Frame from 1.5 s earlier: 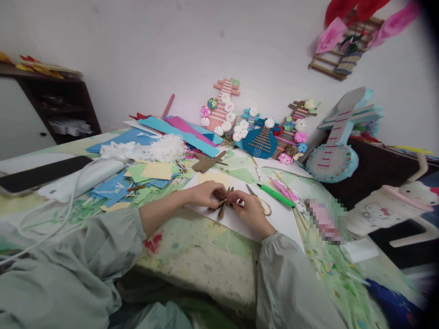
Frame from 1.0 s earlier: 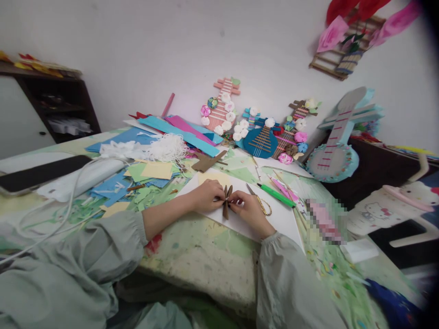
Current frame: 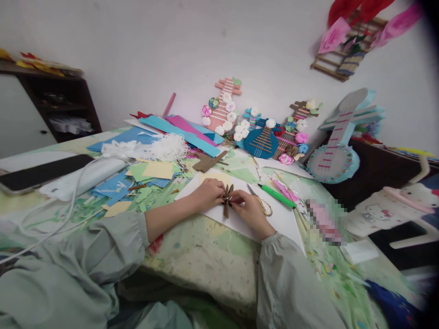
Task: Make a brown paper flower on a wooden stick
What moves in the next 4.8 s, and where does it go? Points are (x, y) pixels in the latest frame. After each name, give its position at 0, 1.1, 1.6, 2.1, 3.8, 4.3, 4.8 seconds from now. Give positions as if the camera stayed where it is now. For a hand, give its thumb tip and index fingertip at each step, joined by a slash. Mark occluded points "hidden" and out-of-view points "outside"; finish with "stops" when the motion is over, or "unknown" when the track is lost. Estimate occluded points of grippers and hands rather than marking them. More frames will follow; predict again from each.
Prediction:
left hand: (225, 200)/(221, 201) (225, 200)/(224, 203) (227, 199)/(227, 200) (226, 200)/(225, 202) (220, 196)/(220, 198) (220, 196)/(219, 200) (225, 191)/(228, 191)
right hand: (233, 204)/(228, 198) (232, 203)/(229, 203) (233, 201)/(230, 201) (239, 202)/(232, 202) (301, 211)/(301, 210) (297, 215)/(301, 214) (288, 188)/(286, 187)

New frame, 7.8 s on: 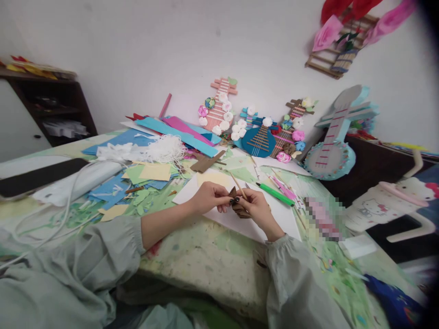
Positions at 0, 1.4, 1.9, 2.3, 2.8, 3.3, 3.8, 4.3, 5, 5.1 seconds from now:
brown paper flower: (238, 204) (227, 210) (226, 210) (231, 208) (227, 212) (226, 222) (227, 221) (236, 210) stops
thin wooden stick: (239, 188) (228, 199) (226, 202) (235, 195) (241, 187) (231, 193) (230, 190) (241, 189) (421, 324) outside
blue hot glue gun: (392, 300) (392, 300) (392, 300) (392, 300) (392, 300) (392, 300) (392, 300) (392, 300) (400, 310) (417, 311)
left hand: (234, 200)/(231, 204) (228, 200)/(227, 202) (234, 201)/(230, 202) (233, 202)/(231, 191) (227, 181)/(228, 189) (232, 206)/(231, 199) (234, 203)/(233, 193) (242, 197)/(240, 190) (239, 199)/(238, 194) (239, 199)/(238, 194)
right hand: (234, 198)/(233, 200) (233, 203)/(234, 208) (235, 205)/(236, 212) (236, 198)/(235, 204) (242, 198)/(239, 196) (233, 203)/(232, 203) (232, 201)/(233, 198) (242, 192)/(240, 190) (392, 316)/outside (411, 319)/outside

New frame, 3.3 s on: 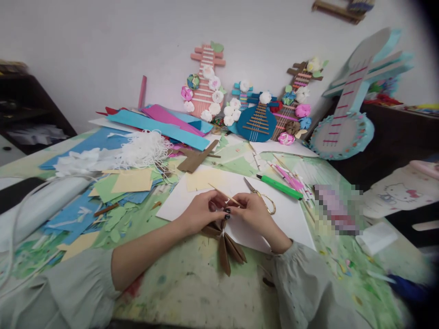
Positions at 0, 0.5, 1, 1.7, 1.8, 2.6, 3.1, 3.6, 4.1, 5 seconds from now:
brown paper flower: (223, 235) (222, 236) (234, 218) (234, 221) (235, 221) (237, 218) (235, 217) (231, 221) (233, 216) (234, 213)
thin wooden stick: (226, 196) (224, 195) (238, 191) outside outside (297, 219) (241, 185) (240, 193) (241, 188) (240, 195)
blue hot glue gun: (414, 294) (414, 294) (414, 294) (429, 309) outside (432, 291) (421, 279) (421, 279) hidden hidden
left hand: (227, 215)/(227, 205) (229, 213)/(228, 198) (239, 203)/(237, 191) (236, 206)/(235, 197) (236, 206)/(235, 197) (233, 201)/(233, 192) (232, 200)/(228, 191) (232, 198)/(230, 193) (235, 202)/(232, 197) (233, 199)/(233, 188)
right hand: (229, 210)/(228, 209) (228, 209)/(228, 205) (239, 195)/(237, 193) (426, 326)/outside outside unknown

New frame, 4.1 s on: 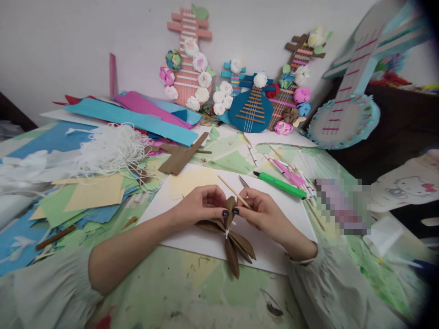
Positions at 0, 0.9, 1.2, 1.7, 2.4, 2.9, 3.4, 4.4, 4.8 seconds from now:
thin wooden stick: (236, 195) (235, 201) (237, 203) (235, 205) (252, 210) (257, 211) (255, 212) stops
left hand: (230, 215)/(226, 206) (227, 208)/(227, 193) (231, 214)/(230, 209) (229, 207)/(230, 207) (229, 208)/(230, 209) (230, 204)/(229, 208) (231, 211)/(233, 212) (229, 209)/(234, 208) (228, 213)/(235, 212)
right hand: (234, 210)/(242, 209) (239, 208)/(232, 206) (237, 209)/(234, 211) (240, 208)/(234, 209) (244, 210)/(223, 201) (240, 208)/(226, 202) (238, 209)/(238, 216) (236, 211)/(236, 206) (237, 212)/(233, 215)

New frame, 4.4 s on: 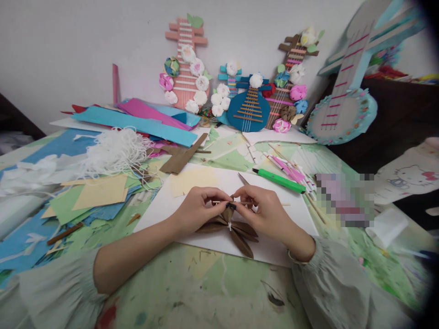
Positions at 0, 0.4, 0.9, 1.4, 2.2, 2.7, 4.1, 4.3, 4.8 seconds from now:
brown paper flower: (230, 226) (229, 227) (231, 220) (232, 218) (234, 214) (234, 211) (225, 210) (225, 207) (225, 201)
thin wooden stick: (250, 204) (250, 205) (252, 202) (251, 202) (253, 201) (252, 200) (239, 202) (240, 200) (242, 197)
left hand: (227, 202)/(232, 202) (226, 207)/(233, 205) (230, 211)/(231, 200) (231, 203)/(230, 203) (229, 205)/(232, 202) (229, 205)/(232, 200) (228, 194)/(225, 194) (225, 191)/(223, 192) (215, 179)/(223, 187)
right hand: (234, 205)/(234, 201) (235, 206)/(232, 209) (238, 202)/(235, 205) (237, 202)/(235, 202) (239, 201)/(245, 205) (241, 200)/(247, 205) (236, 204)/(235, 205) (237, 203)/(236, 204) (239, 200)/(242, 204)

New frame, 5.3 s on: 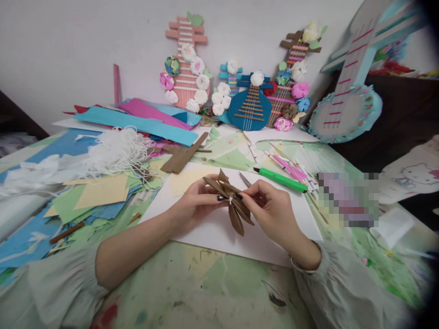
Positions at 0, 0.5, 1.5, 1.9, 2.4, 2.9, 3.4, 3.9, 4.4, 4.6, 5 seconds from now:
brown paper flower: (230, 198) (228, 206) (225, 201) (227, 202) (221, 204) (221, 202) (219, 202) (224, 201) stops
thin wooden stick: (248, 198) (248, 202) (253, 205) (256, 205) (257, 211) (254, 210) (253, 213) (257, 209) (253, 209) (253, 207) (252, 205)
left hand: (224, 199)/(229, 179) (219, 186)/(223, 181) (228, 200)/(230, 191) (229, 201)/(230, 191) (228, 199)/(223, 192) (226, 202)/(224, 191) (225, 200)/(221, 193) (225, 196)/(224, 188) (227, 197)/(226, 193) (227, 198)/(226, 194) (231, 206)/(224, 197)
right hand: (242, 195)/(247, 201) (240, 200)/(245, 204) (238, 197)/(244, 202) (241, 199)/(246, 206) (238, 204)/(240, 213) (238, 202)/(232, 198) (236, 205)/(228, 198) (241, 201)/(233, 198) (235, 203)/(238, 208) (234, 200)/(240, 215) (235, 203)/(236, 214)

